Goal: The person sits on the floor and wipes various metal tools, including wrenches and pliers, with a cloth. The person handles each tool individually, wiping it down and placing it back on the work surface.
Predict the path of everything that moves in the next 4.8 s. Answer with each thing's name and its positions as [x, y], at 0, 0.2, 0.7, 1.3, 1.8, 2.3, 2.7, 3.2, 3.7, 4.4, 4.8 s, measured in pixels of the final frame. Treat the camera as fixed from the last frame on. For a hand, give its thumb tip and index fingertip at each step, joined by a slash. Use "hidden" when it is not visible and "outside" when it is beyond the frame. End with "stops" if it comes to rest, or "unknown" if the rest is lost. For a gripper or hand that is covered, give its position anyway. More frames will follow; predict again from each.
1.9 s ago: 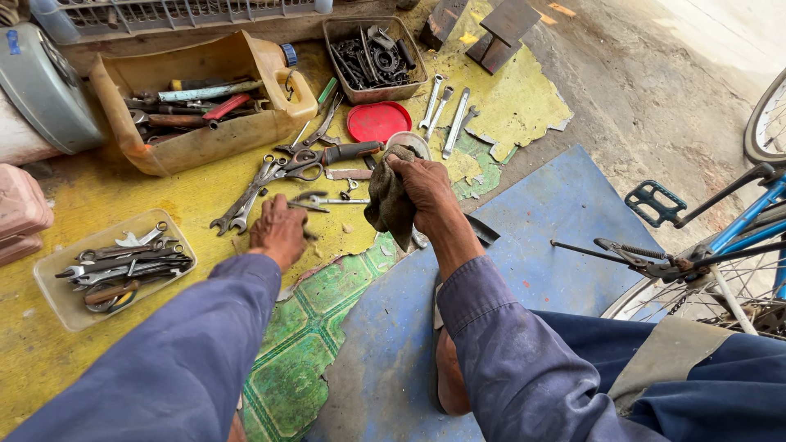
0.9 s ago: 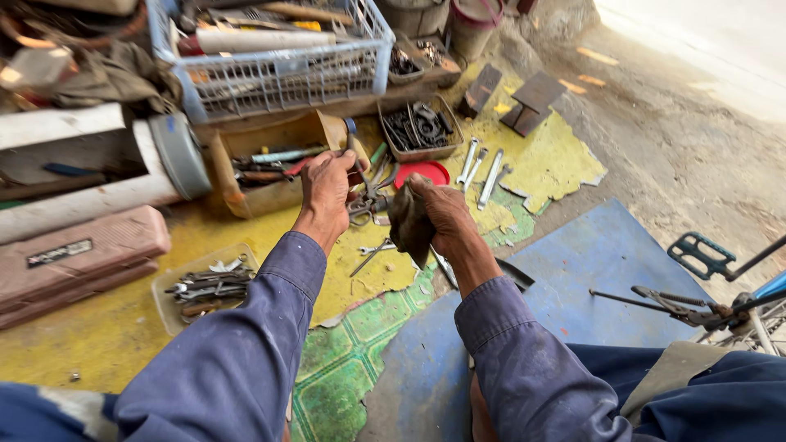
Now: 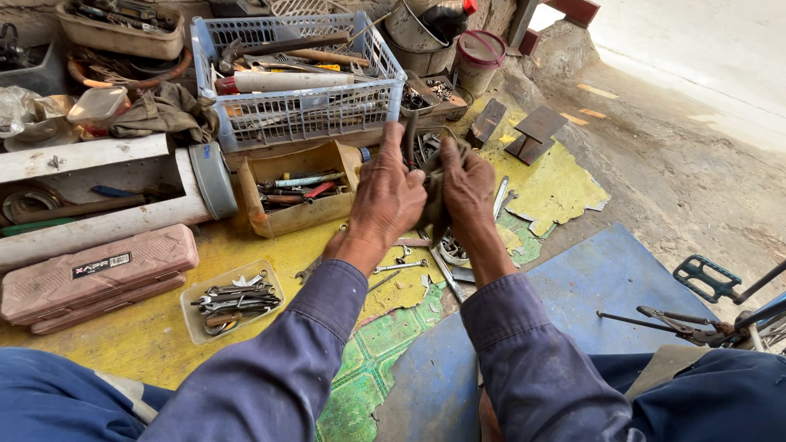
dark-handled cutting pliers: [411, 145] [393, 140] [403, 144] [391, 159] [373, 167] [377, 157] [393, 155] [392, 153] [389, 158] [393, 159] [402, 156]
dirty olive cloth: [437, 196] [447, 193] [431, 192] [443, 172] [410, 199] [405, 196] [416, 192] [421, 178] [428, 169] [426, 166] [435, 162]
left hand: [416, 173]/[404, 132] [406, 164]/[391, 139] [415, 170]/[398, 141] [405, 174]/[394, 156] [364, 150]/[371, 152] [367, 137]/[347, 153] [392, 149]/[386, 161] [399, 153]/[402, 158] [405, 150]/[399, 163] [406, 152]/[400, 164] [415, 151]/[404, 160]
right hand: [447, 137]/[433, 160] [477, 132]/[452, 147] [426, 150]/[423, 158] [463, 136]/[449, 140] [383, 183]/[379, 168] [401, 159]/[389, 163] [415, 150]/[406, 157] [422, 140]/[413, 142] [428, 145]/[419, 148] [425, 144]/[427, 127] [450, 130]/[439, 125]

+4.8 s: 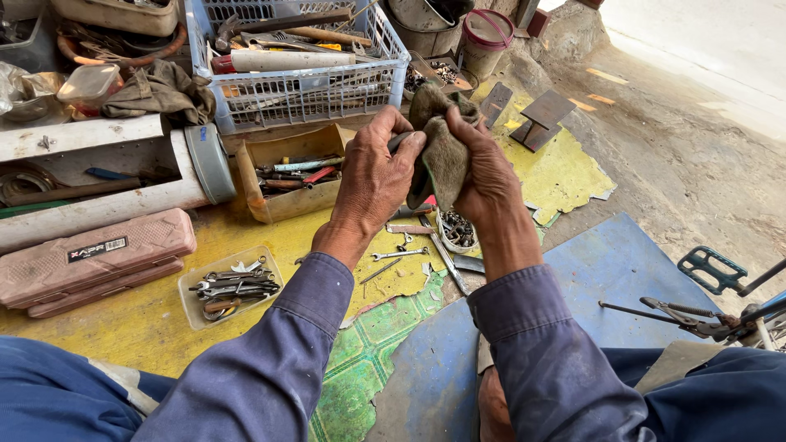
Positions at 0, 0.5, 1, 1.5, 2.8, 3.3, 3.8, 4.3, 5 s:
dark-handled cutting pliers: [405, 140] [420, 122] [418, 130] [422, 124] [408, 106] [389, 115] [397, 131] [397, 129] [382, 123]
dirty olive cloth: [440, 147] [455, 159] [440, 152] [436, 144] [411, 157] [430, 168] [422, 175] [421, 181] [397, 169]
left hand: [419, 135]/[407, 144] [404, 120]/[401, 134] [407, 130]/[414, 132] [408, 126]/[408, 132] [368, 111]/[375, 131] [409, 141]/[415, 173] [395, 135]/[392, 151] [384, 122]/[380, 144] [366, 117]/[366, 139]
right hand: [457, 113]/[444, 107] [477, 112]/[447, 112] [461, 111]/[432, 118] [454, 112]/[441, 101] [431, 116]/[408, 128] [423, 123]/[413, 132] [428, 127]/[407, 152] [443, 124]/[421, 134] [411, 126]/[391, 134]

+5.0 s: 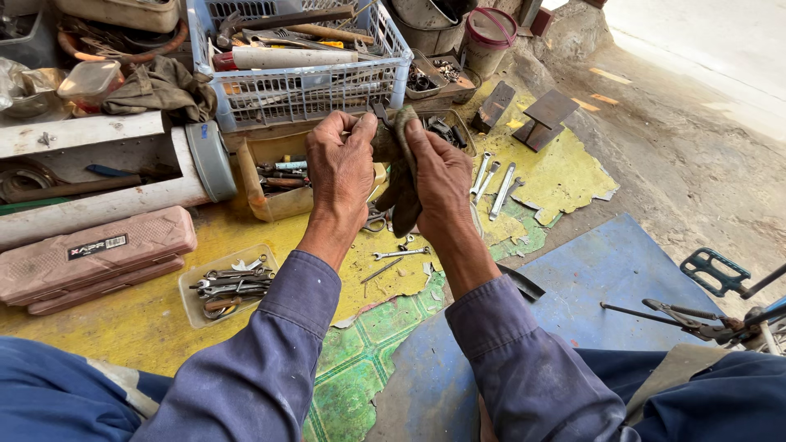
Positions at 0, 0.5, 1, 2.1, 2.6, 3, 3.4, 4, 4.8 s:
dark-handled cutting pliers: [386, 123] [380, 112] [374, 109] [408, 148] [402, 147] [413, 133] hidden hidden [420, 145]
dirty olive cloth: [400, 169] [404, 169] [398, 170] [439, 161] [418, 141] [439, 124] [416, 131] [413, 128] [430, 120]
left hand: [369, 117]/[370, 139] [359, 101]/[364, 122] [355, 107]/[382, 116] [407, 142]/[417, 154] [410, 150]/[413, 162] [417, 143]/[410, 145] [413, 156]/[402, 141] [413, 156]/[397, 139] [440, 185]/[420, 144]
right hand: [414, 126]/[395, 134] [418, 115]/[398, 131] [415, 117]/[392, 127] [454, 120]/[434, 130] [425, 118]/[418, 112] [470, 107]/[451, 109] [429, 118]/[425, 108] [424, 122]/[420, 108] [454, 115]/[444, 109]

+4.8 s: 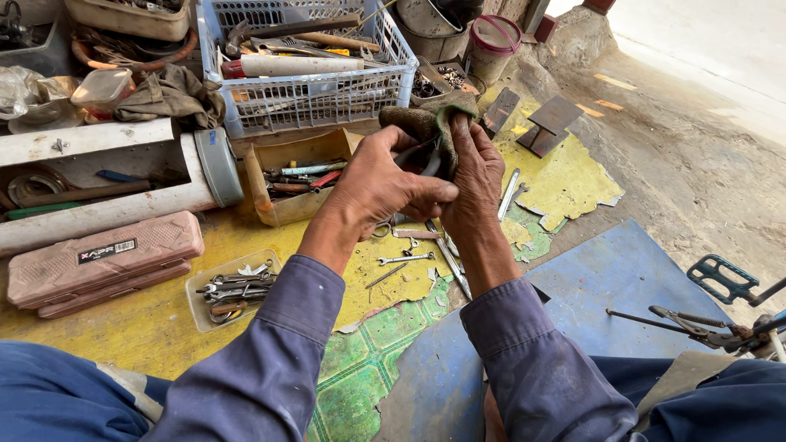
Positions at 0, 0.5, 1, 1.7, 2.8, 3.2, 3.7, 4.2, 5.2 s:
dark-handled cutting pliers: [426, 150] [429, 168] [428, 136] [438, 133] [424, 135] [415, 137] [410, 152] [418, 146] [406, 139]
dirty olive cloth: [436, 125] [432, 143] [455, 127] [440, 122] [425, 115] [415, 125] [427, 179] [424, 174] [412, 196]
left hand: [446, 191]/[426, 149] [432, 194]/[414, 161] [453, 180]/[426, 173] [444, 185]/[433, 147] [436, 179]/[428, 151] [442, 175]/[413, 144] [401, 130]/[407, 149] [396, 133]/[406, 150] [398, 144]/[420, 152]
right hand: [460, 121]/[450, 114] [469, 124]/[453, 123] [482, 120]/[447, 107] [465, 130]/[432, 114] [459, 108]/[431, 108] [437, 120]/[426, 128] [442, 124]/[428, 132] [439, 124]/[427, 134] [428, 128]/[413, 161]

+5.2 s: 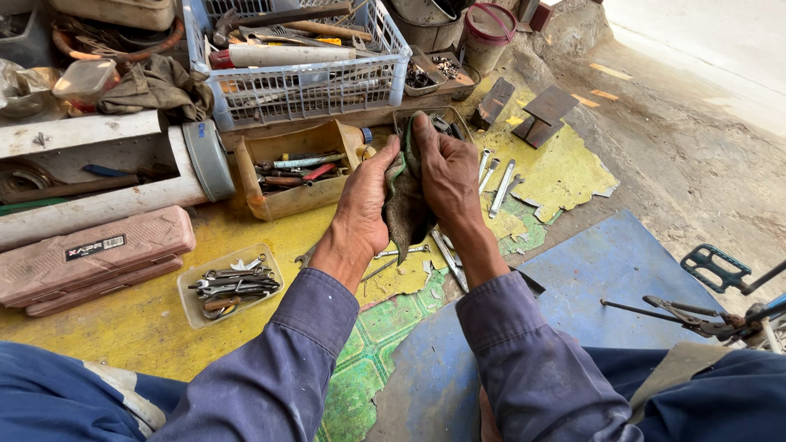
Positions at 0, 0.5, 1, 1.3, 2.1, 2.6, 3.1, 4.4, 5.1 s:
dark-handled cutting pliers: [400, 133] [381, 127] [386, 126] hidden hidden hidden hidden hidden hidden
dirty olive cloth: [407, 190] [394, 175] [405, 170] [391, 172] [401, 173] [388, 186] [384, 179] [383, 187] [390, 182]
left hand: [392, 138]/[415, 145] [357, 127]/[385, 133] [392, 136]/[388, 150] [377, 120]/[383, 129] [375, 136]/[382, 129] [370, 136]/[379, 138] [356, 130]/[374, 144] [343, 134]/[351, 135] [366, 150]/[360, 138]
right hand: [422, 121]/[408, 155] [419, 131]/[397, 143] [417, 127]/[410, 142] [403, 137]/[393, 144] [414, 132]/[404, 140] [394, 146]/[389, 155] [380, 151]/[398, 166] [390, 149]/[383, 159] [416, 139]/[400, 140]

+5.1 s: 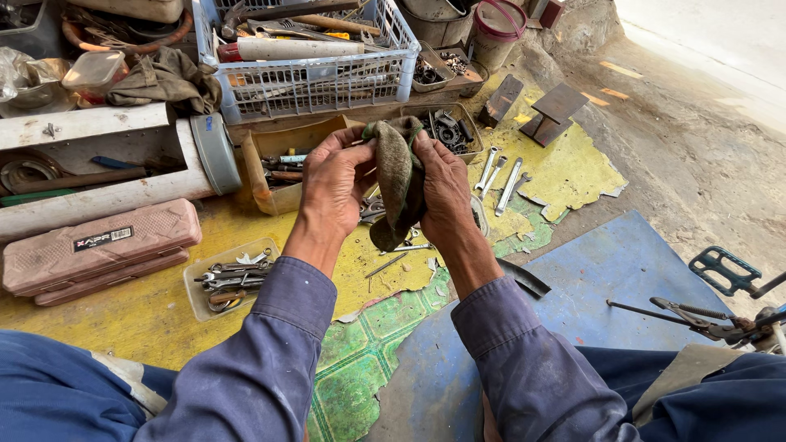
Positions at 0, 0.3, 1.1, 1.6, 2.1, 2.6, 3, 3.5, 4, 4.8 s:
dark-handled cutting pliers: hidden [384, 145] [388, 147] [353, 148] [344, 171] [357, 199] [369, 218] [384, 200] [392, 199] [414, 201]
dirty olive cloth: [397, 178] [391, 182] [404, 191] [407, 209] [387, 249] [393, 274] stops
left hand: [371, 145]/[366, 133] [358, 129]/[361, 139] [391, 146]/[397, 164] [333, 131]/[347, 143] [332, 155]/[342, 163] [348, 177]/[356, 186] [370, 196]/[380, 202] [375, 193]/[382, 190] [381, 191]/[392, 186] [399, 196]/[414, 188]
right hand: [423, 135]/[407, 136] [416, 137]/[400, 146] [424, 142]/[405, 147] [415, 161]/[400, 172] [386, 212]/[384, 223] [377, 199]/[363, 217] [359, 221]/[356, 232] [374, 201]/[370, 203] [378, 200]/[379, 199] [397, 192]/[394, 207]

